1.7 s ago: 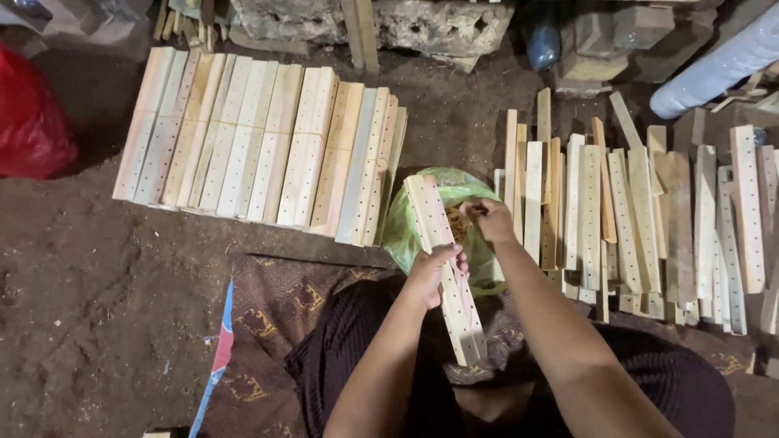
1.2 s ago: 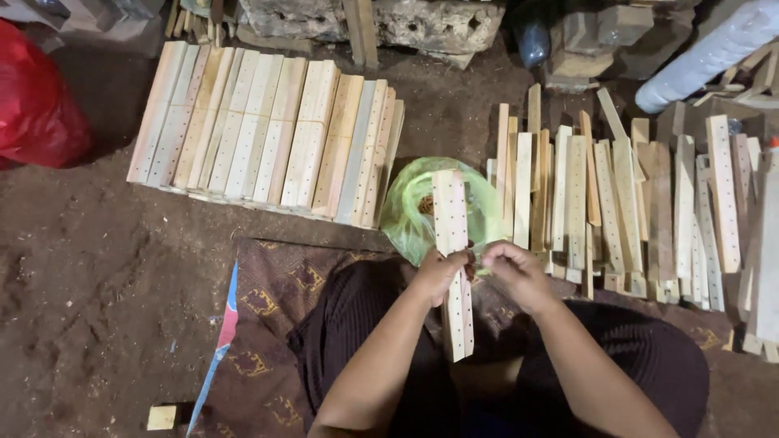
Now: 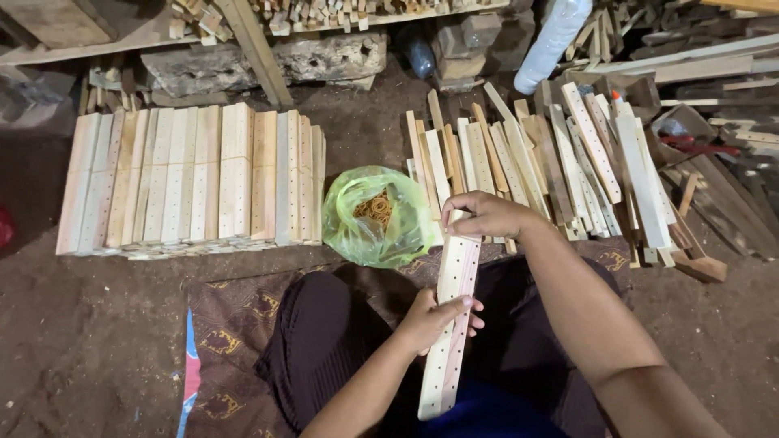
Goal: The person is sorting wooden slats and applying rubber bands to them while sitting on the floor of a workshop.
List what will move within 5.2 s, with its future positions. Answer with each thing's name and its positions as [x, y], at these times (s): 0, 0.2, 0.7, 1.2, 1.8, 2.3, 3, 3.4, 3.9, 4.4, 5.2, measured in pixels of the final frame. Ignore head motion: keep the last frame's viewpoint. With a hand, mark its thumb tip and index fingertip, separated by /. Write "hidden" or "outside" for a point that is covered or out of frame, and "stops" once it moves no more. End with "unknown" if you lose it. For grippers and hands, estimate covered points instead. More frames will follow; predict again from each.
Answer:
cream and pink slat bundle: [450, 315] [445, 310] [432, 287] [444, 292] [451, 300] [446, 295] [461, 241] [456, 239] [461, 240] [462, 244] [463, 248]
rubber band: [458, 219] [450, 232] [449, 244] [453, 224] [453, 236] [447, 224] [472, 182] [460, 200] [464, 207] [465, 225] [465, 233]
left hand: [468, 300]/[471, 301] [456, 295]/[461, 292] [449, 269]/[444, 272] [464, 289]/[457, 294] [464, 295]/[466, 294] [460, 289]/[463, 287] [467, 304]/[463, 306] stops
right hand: [451, 229]/[440, 216] [456, 222]/[448, 193] [497, 222]/[496, 227] [469, 197]/[470, 173] [452, 222]/[447, 203] [442, 218]/[435, 209] [477, 192]/[464, 199] [459, 197]/[444, 211] [469, 189]/[461, 202] [485, 189]/[455, 203] [464, 227]/[452, 231]

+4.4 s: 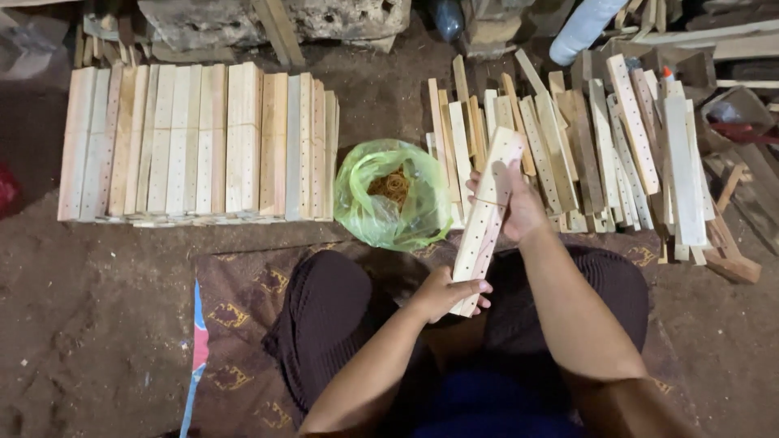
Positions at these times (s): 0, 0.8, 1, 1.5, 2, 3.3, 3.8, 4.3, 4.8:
cream and pink slat bundle: [486, 221] [486, 226] [482, 217] [371, 155] [258, 143] [265, 148] stops
rubber band: [489, 201] [488, 209] [483, 207] [372, 147] [256, 131] hidden hidden hidden hidden
left hand: [486, 284]/[480, 284] [488, 284]/[481, 281] [483, 278]/[478, 275] [387, 230]/[379, 228] [274, 208]/[268, 219] [217, 210]/[229, 211] [326, 222]/[318, 213] [447, 217]/[408, 202] [470, 220]/[435, 203]
right hand: [515, 162]/[480, 177] [488, 203]/[474, 207] [505, 192]/[475, 202] [373, 155]/[379, 154] [270, 145]/[281, 123] [397, 210]/[394, 201] [502, 221]/[523, 207] [533, 213]/[541, 200] [517, 212]/[524, 200]

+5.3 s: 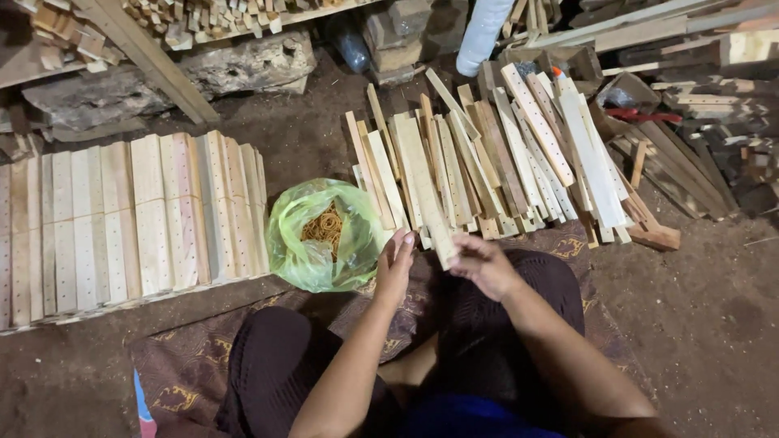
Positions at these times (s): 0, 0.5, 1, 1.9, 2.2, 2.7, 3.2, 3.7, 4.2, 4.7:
cream and tan slat bundle: [427, 192] [359, 230] [361, 227] [334, 226] [332, 226] [334, 227] [350, 229] [356, 230] [356, 222] [364, 226]
left hand: [407, 238]/[399, 235] [370, 249]/[378, 247] [360, 241]/[380, 239] [333, 244]/[364, 244] [330, 244]/[361, 246] [367, 241]/[368, 253] [375, 243]/[373, 255] [383, 243]/[382, 255] [380, 248]/[372, 252] [386, 247]/[380, 250]
right hand: [451, 263]/[451, 242] [485, 208]/[494, 207] [418, 263]/[418, 257] [382, 304]/[381, 287] [381, 307]/[381, 283] [379, 305]/[382, 280] [447, 254]/[465, 251] [428, 252]/[432, 241] [395, 283]/[396, 265] [429, 191]/[429, 186]

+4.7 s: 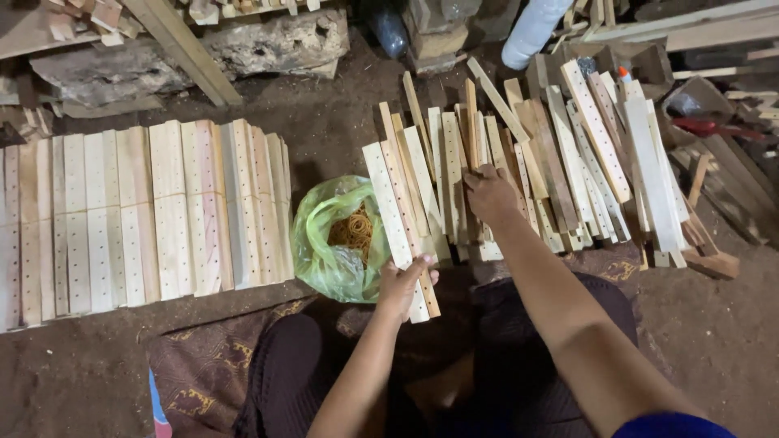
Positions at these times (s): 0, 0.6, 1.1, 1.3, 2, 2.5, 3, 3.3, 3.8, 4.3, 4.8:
cream and tan slat bundle: [403, 231] [396, 229] [398, 231] [400, 234] [398, 235] [397, 237] [405, 243] [403, 249] [397, 254] [409, 260] [398, 276]
orange-brown wooden slat: [472, 134] [474, 142] [536, 135] [540, 140] [554, 153] stops
left hand: [427, 256]/[418, 256] [421, 253]/[413, 255] [422, 256]/[414, 260] [419, 258]/[411, 261] [422, 256]/[413, 260] [422, 258]/[412, 261] [414, 257]/[419, 269] [409, 267]/[404, 274] [428, 275]/[421, 276] [438, 282]/[431, 279] [410, 271]/[404, 267]
right hand: [470, 190]/[470, 184] [493, 182]/[494, 183] [551, 187]/[555, 181] [534, 196]/[541, 198] [519, 204]/[530, 202] [508, 226]/[525, 223] [470, 273]/[471, 271] [446, 306]/[450, 303] [438, 327]/[446, 312] [431, 337]/[433, 332] [431, 342]/[428, 339]

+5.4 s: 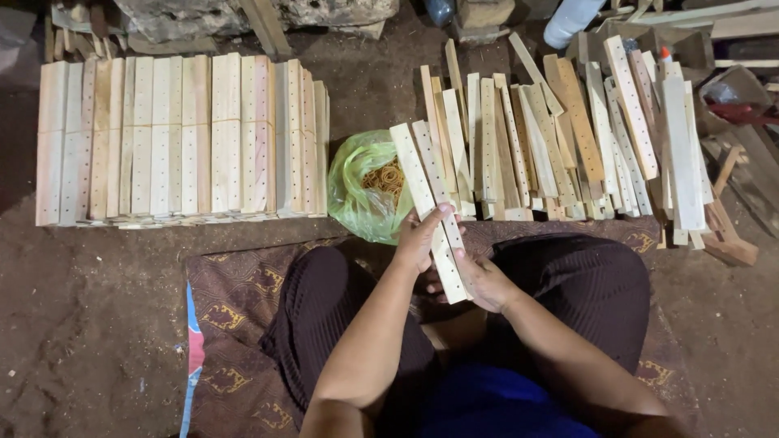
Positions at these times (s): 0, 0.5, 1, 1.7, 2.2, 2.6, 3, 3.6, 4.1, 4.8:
cream and tan slat bundle: [432, 212] [435, 214] [441, 217] [440, 213] [425, 206] [423, 203] [416, 198] [326, 180] [360, 175] [440, 224]
rubber band: hidden hidden hidden hidden hidden hidden hidden [408, 171] [404, 171] [474, 209]
left hand: [448, 207]/[441, 208] [455, 212]/[445, 210] [460, 211]/[449, 214] [455, 203]/[452, 207] [435, 196]/[430, 199] [437, 197]/[429, 199] [432, 195]/[421, 196] [336, 169]/[326, 171] [378, 172]/[368, 166] [453, 239]/[446, 231]
right hand: [457, 247]/[439, 259] [452, 245]/[435, 279] [456, 252]/[469, 221] [484, 232]/[473, 217] [485, 240]/[453, 232] [454, 251]/[442, 257] [437, 255]/[437, 262] [403, 173]/[401, 169] [401, 170]/[397, 168] [481, 206]/[490, 193]

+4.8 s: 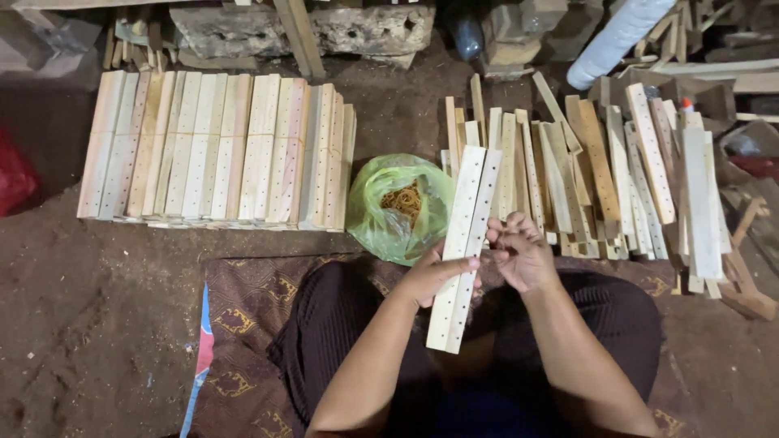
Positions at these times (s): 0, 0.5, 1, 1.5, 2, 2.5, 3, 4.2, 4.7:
cream and tan slat bundle: [464, 249] [492, 290] [490, 278] [485, 250] [491, 269] [502, 262] [534, 225] [510, 217] [509, 214]
rubber band: [497, 237] [554, 222] [522, 230] [505, 227] [516, 211] [529, 211] [553, 199] [514, 205] [510, 204]
left hand: [475, 265]/[468, 257] [498, 314]/[494, 299] [497, 297]/[501, 283] [498, 266]/[491, 258] [503, 286]/[492, 276] [502, 288]/[501, 278] [495, 299]/[494, 282] [494, 292]/[489, 280] [495, 288]/[489, 277]
right hand: [504, 235]/[514, 224] [544, 222]/[549, 205] [573, 209]/[536, 206] [556, 212]/[553, 189] [514, 176]/[522, 170] [549, 168]/[534, 170] [575, 180]/[549, 183] [511, 196]/[495, 203] [534, 197]/[490, 198]

